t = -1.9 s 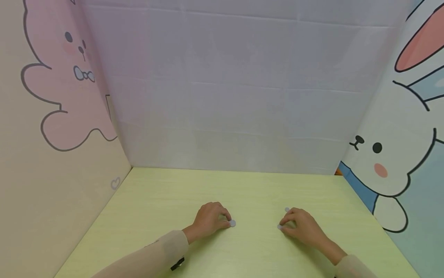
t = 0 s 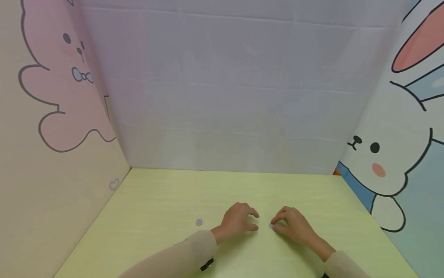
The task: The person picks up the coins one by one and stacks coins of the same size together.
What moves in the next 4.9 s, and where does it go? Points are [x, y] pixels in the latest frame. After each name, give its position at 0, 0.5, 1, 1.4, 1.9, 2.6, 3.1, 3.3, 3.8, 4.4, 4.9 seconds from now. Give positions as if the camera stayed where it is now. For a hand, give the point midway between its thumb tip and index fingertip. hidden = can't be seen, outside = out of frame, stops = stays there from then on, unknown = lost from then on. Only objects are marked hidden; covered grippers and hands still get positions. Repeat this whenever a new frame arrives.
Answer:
left hand: [257, 224] [265, 227] [267, 226] stops
right hand: [269, 227] [269, 227] [270, 227] [270, 228] [271, 227] [286, 210] [285, 210] [285, 211] [285, 211] [284, 212] [282, 216]

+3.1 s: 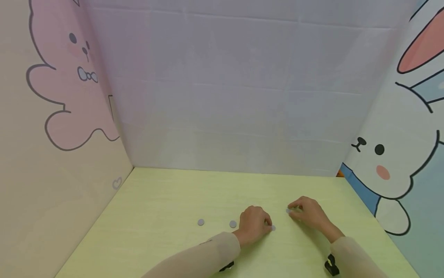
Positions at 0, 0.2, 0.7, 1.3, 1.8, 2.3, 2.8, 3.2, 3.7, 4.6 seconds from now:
small silver coin: [289, 211] [289, 211] [288, 210] [288, 212] [286, 217] [280, 222] [275, 225] stops
right hand: [288, 211] [287, 212] [287, 212] [287, 213] [285, 217] [279, 222] [275, 226] stops

